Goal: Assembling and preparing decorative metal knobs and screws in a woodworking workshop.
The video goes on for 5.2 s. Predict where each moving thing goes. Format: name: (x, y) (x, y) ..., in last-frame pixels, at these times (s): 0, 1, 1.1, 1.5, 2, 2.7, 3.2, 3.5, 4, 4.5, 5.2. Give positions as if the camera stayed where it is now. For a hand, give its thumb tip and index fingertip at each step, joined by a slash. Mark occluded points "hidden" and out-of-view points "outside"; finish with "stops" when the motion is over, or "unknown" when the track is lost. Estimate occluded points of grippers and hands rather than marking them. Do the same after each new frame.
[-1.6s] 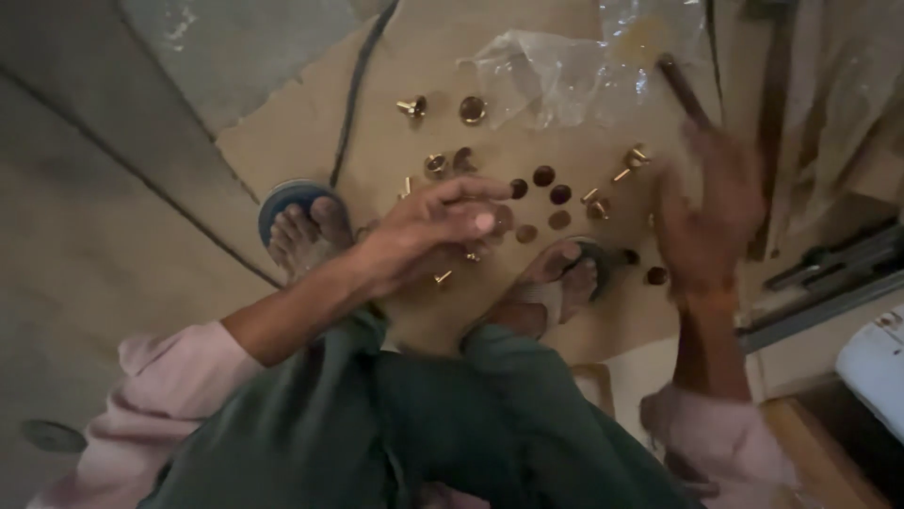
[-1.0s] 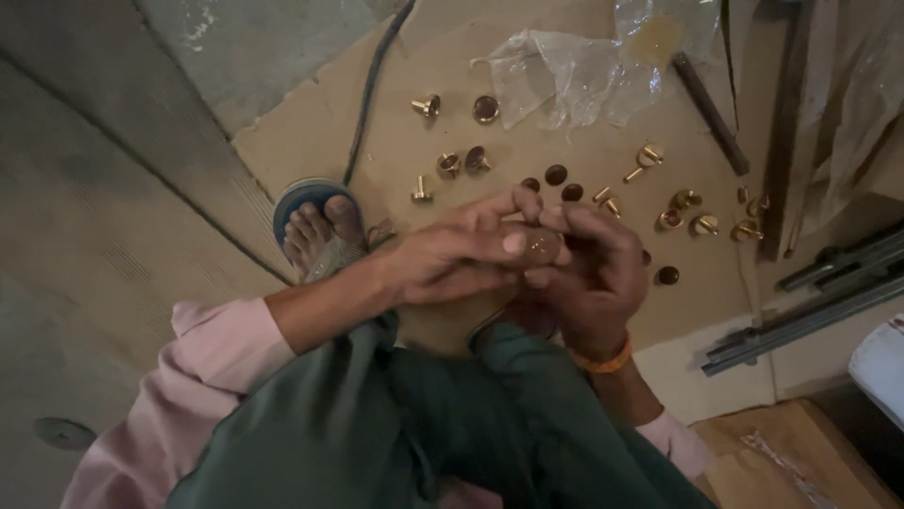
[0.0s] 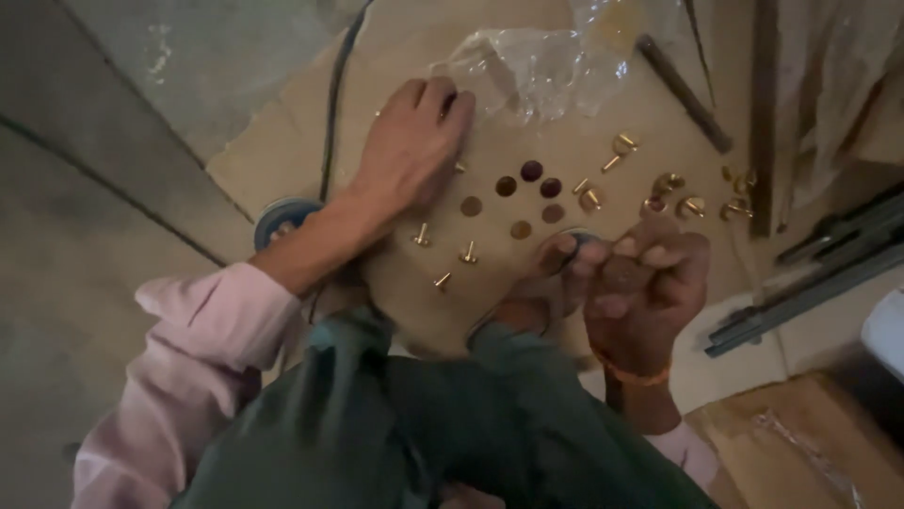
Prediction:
brown round disc insert: (623, 274) (624, 275) (624, 276) (619, 291) (573, 275) (559, 271) (552, 266) (554, 260) (552, 262) (556, 271) hidden
round brass knob cap: (448, 103) (538, 227) (539, 234) (538, 253) (545, 263) (539, 263) (538, 258) (540, 251) (546, 255) (549, 262) (554, 269)
left hand: (451, 142)/(466, 97) (507, 233)/(556, 186) (510, 242)/(558, 195) (504, 260)/(558, 215) (516, 276)/(561, 235) (511, 277)/(545, 245) (512, 272)/(551, 237) (509, 271)/(546, 232) (512, 267)/(549, 229) (518, 278)/(554, 245) (533, 283)/(563, 245)
right hand: (613, 270)/(653, 263) (611, 260)/(655, 267) (608, 270)/(653, 267) (605, 309)/(641, 267) (561, 297)/(602, 252) (549, 291)/(575, 246) (548, 287)/(567, 244) (546, 277)/(567, 236) (572, 276)/(581, 240) (573, 287)/(582, 256) (568, 292)/(583, 277)

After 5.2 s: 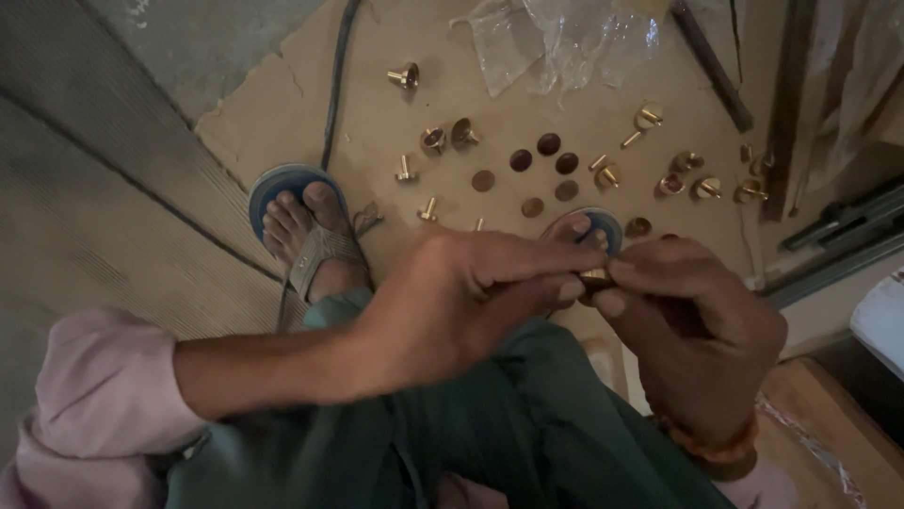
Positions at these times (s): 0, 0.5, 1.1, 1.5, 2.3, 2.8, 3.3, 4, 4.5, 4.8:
brown round disc insert: hidden hidden (590, 264) (591, 266) (591, 265) (587, 268) (505, 247) hidden hidden hidden
round brass knob cap: (595, 277) (598, 277) (590, 262) (591, 264) (591, 265) (587, 268) (505, 247) (450, 219) (416, 200) (523, 212)
small brass threaded stem: (597, 161) (597, 161) (597, 161) (597, 161) (597, 161) (597, 161) (597, 161) (597, 161) (609, 173) (616, 231)
left hand: (569, 291)/(606, 249) (565, 283)/(597, 245) (564, 277)/(596, 216) (567, 280)/(593, 225) (552, 254)/(591, 226) (545, 271)/(589, 237) (505, 273)/(503, 235) (402, 240)/(407, 239) (432, 223)/(434, 178) (512, 241)/(530, 178)
right hand: (601, 295)/(620, 280) (613, 292)/(630, 267) (606, 284)/(621, 238) (598, 285)/(616, 243) (639, 263)/(613, 240) (629, 279)/(612, 250) (647, 245)/(657, 214) (613, 171)/(621, 156) (602, 183)/(611, 167) (635, 242)/(630, 221)

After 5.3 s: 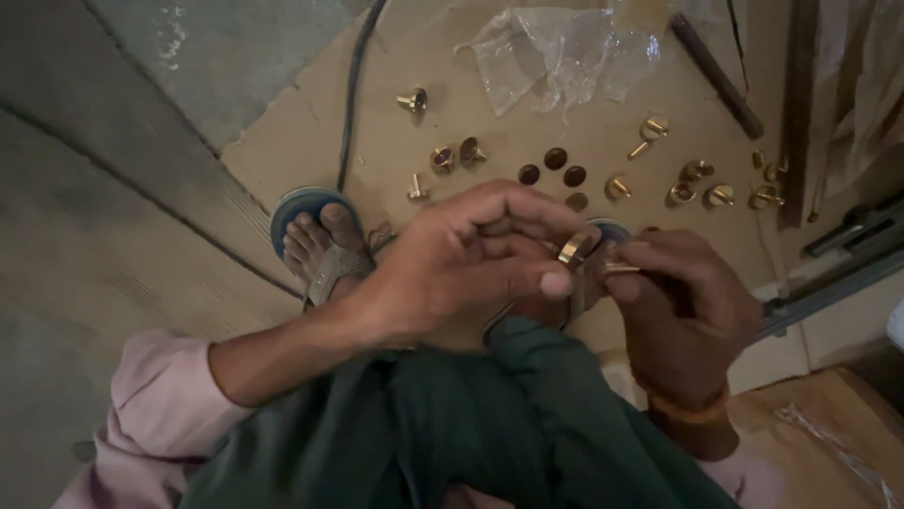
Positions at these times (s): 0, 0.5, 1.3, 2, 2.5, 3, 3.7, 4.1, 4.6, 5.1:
brown round disc insert: hidden (567, 257) (569, 264) (566, 271) (563, 273) (559, 271) (569, 296) (560, 307) (560, 269) (562, 217)
round brass knob cap: (575, 249) (575, 260) (578, 265) (573, 273) (570, 273) (567, 271) (579, 295) (571, 309) (530, 195) (562, 217)
small brass threaded stem: (620, 267) (573, 281) (573, 290) (597, 300) (619, 299) (602, 299) (568, 376) (538, 444) hidden hidden
left hand: (544, 276)/(575, 216) (544, 283)/(568, 229) (555, 302)/(576, 233) (551, 306)/(579, 237) (549, 306)/(575, 238) (547, 306)/(569, 236) (557, 331)/(583, 270) (549, 340)/(572, 281) (534, 215)/(532, 159) (477, 170)/(577, 175)
right hand: (622, 282)/(636, 258) (600, 278)/(622, 257) (610, 285)/(624, 260) (591, 287)/(619, 256) (587, 290)/(617, 256) (584, 280)/(606, 257) (592, 296)/(602, 276) (593, 310)/(592, 290) (605, 238)/(623, 187) (638, 380)/(678, 400)

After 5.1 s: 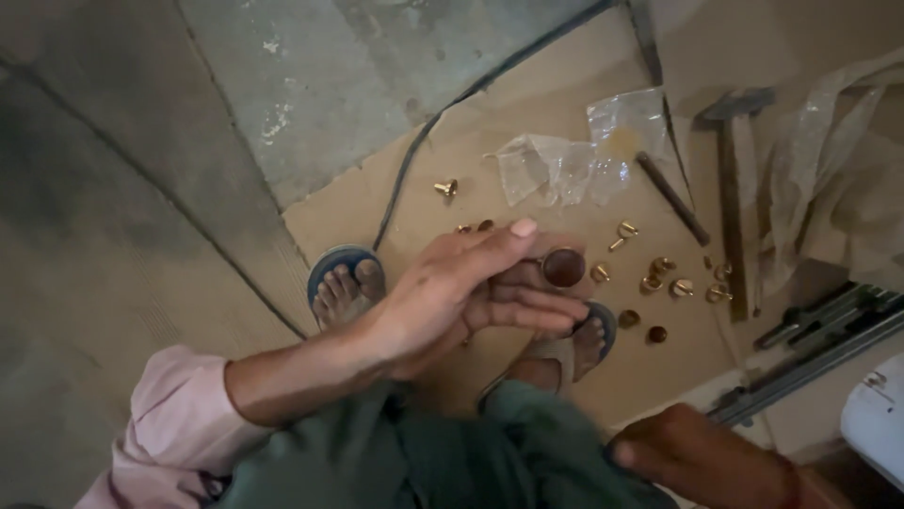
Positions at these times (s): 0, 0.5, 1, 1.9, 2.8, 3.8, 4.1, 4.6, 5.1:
left hand: (517, 228)/(573, 247) (583, 297)/(586, 291) unknown
right hand: (618, 445)/(654, 472) (639, 323)/(641, 304) unknown

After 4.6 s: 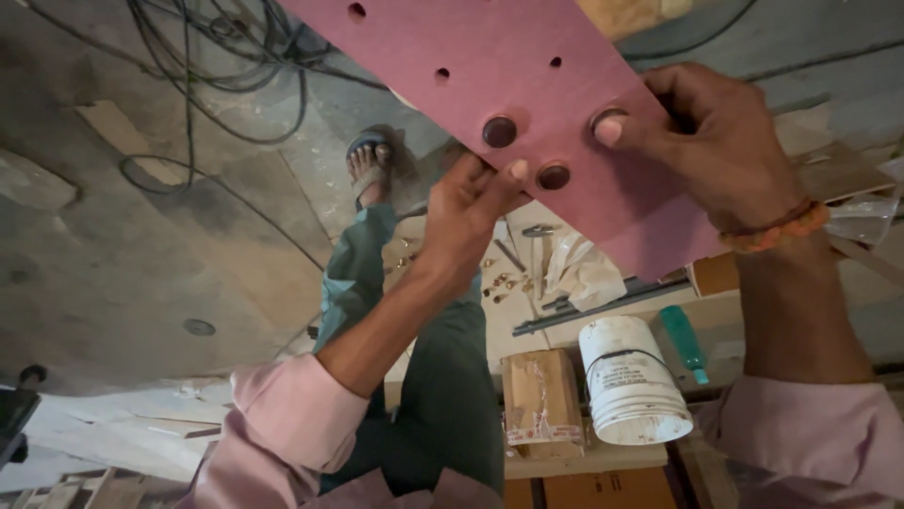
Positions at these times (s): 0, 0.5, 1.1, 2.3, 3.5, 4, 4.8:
left hand: (519, 168)/(526, 151) (517, 173)/(518, 150) (504, 136)/(498, 119) (507, 163)/(525, 160) (538, 235)/(553, 215) (426, 404)/(421, 392) (462, 342)/(465, 332)
right hand: (605, 133)/(620, 104) (597, 134)/(614, 102) (598, 128)/(619, 116) (550, 188)/(641, 75) (825, 358)/(808, 346) (519, 474)/(513, 457) (534, 326)/(539, 321)

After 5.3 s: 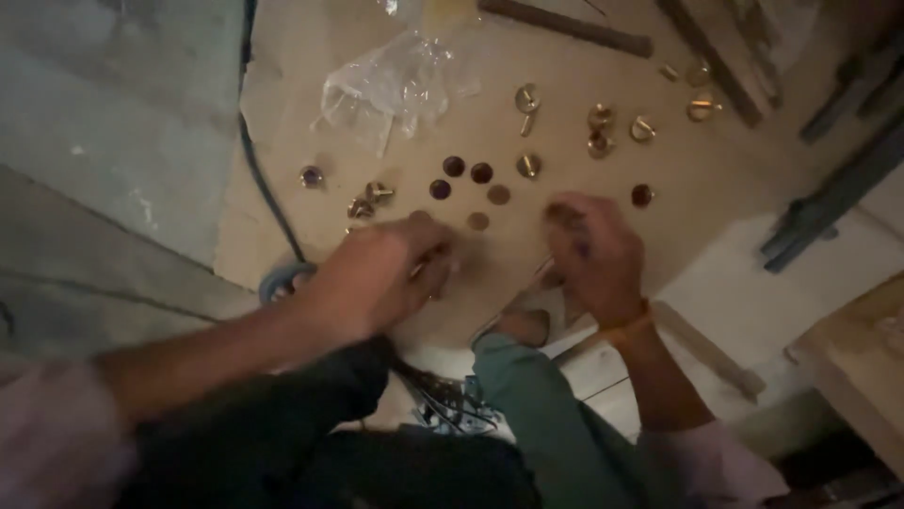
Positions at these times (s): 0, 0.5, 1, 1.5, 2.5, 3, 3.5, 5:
brass knob with brown top: (562, 216) (479, 302) (510, 326) (518, 267) (504, 280) (508, 301) (513, 313) (573, 132)
brass knob with dark red top: (643, 195) (643, 195) (643, 195) (643, 195) (643, 195) (643, 195) (643, 195) (648, 175)
left hand: (450, 280)/(454, 250) (463, 294)/(470, 256) (459, 323)/(486, 284) (457, 331)/(485, 280) (473, 325)/(495, 286) (486, 357)/(514, 308) (495, 362)/(512, 310) outside/(134, 492)
right hand: (553, 227)/(559, 200) (481, 286)/(476, 267) (488, 309)/(473, 321) (489, 318)/(497, 329) (500, 314)/(485, 329) (518, 345)/(521, 355) (513, 354)/(524, 362) (636, 187)/(649, 164)

